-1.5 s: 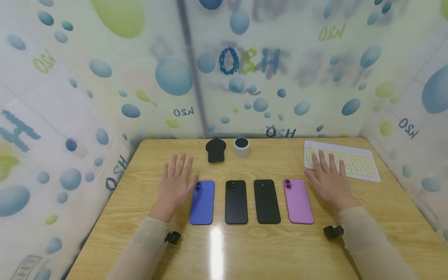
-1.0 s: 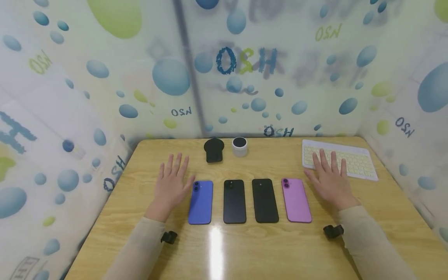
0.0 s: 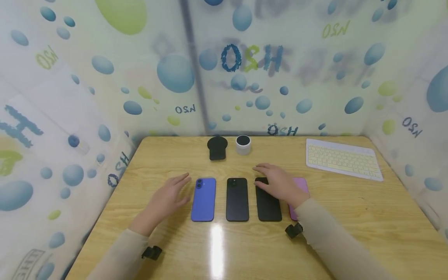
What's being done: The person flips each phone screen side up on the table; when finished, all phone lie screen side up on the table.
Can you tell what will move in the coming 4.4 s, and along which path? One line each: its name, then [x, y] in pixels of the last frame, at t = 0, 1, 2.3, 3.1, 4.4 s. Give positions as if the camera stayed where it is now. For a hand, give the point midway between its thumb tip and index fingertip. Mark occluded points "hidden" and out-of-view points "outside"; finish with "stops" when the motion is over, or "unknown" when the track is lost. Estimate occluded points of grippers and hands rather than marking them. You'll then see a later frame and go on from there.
blue phone: [204, 199] [204, 199] [204, 197] [203, 196] [195, 195]
left hand: [186, 188] [192, 206] [196, 205] [198, 200] [185, 199]
right hand: [250, 176] [209, 190] [206, 186] [201, 186] [200, 192]

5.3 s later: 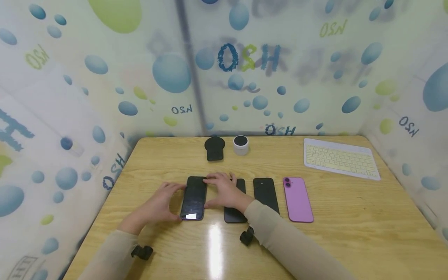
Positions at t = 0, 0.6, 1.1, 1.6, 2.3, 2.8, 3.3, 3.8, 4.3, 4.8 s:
left hand: [180, 202] [184, 202] [202, 200] [218, 205] [224, 206] [223, 206] [225, 207] [229, 207] [231, 205] [227, 201]
right hand: [199, 193] [206, 190] [229, 189] [240, 191] [241, 193] [240, 192] [242, 190] [241, 188] [237, 186] [230, 186]

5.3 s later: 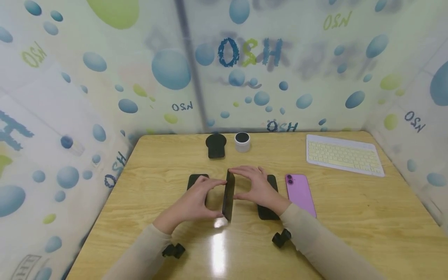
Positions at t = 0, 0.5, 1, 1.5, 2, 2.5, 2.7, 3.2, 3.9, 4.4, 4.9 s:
left hand: [221, 199] [217, 198] [216, 200] [216, 201] [217, 202] [227, 198] [236, 199] [251, 203] [255, 204] stops
right hand: [228, 184] [231, 187] [233, 188] [234, 187] [235, 186] [251, 184] [259, 184] [273, 184] stops

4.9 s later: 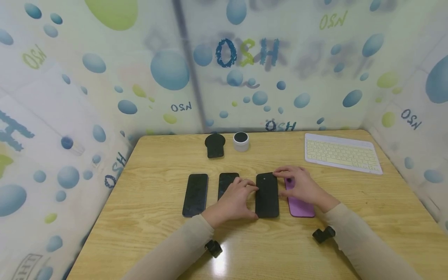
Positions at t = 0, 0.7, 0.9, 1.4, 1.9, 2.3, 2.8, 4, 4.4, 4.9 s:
black phone: [267, 195] [267, 193] [265, 193] [262, 193] [259, 193] [260, 193] [259, 194] [260, 189] stops
left hand: [255, 203] [261, 203] [262, 201] [259, 197] [253, 195] [248, 196] [246, 197] [255, 198] [271, 200] [283, 204]
right hand: [272, 184] [269, 181] [267, 180] [261, 180] [258, 181] [262, 186] [265, 186] [279, 183] [294, 183] [302, 185]

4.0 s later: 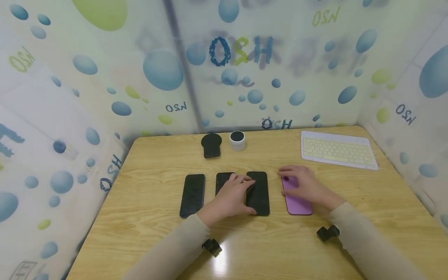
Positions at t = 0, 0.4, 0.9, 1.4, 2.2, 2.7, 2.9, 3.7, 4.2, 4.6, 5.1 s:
pink phone: [297, 194] [297, 194] [297, 194] [296, 193] [295, 194] [295, 192] [295, 191] [292, 189] [290, 188] [288, 188] [282, 188]
left hand: [252, 197] [268, 199] [280, 202] [282, 199] [283, 199] [283, 199] [283, 200] [287, 198] [287, 194] [285, 192] [278, 191]
right hand: [276, 182] [291, 182] [299, 183] [299, 184] [299, 184] [300, 182] [300, 182] [295, 177] [291, 177] [287, 177] [283, 177]

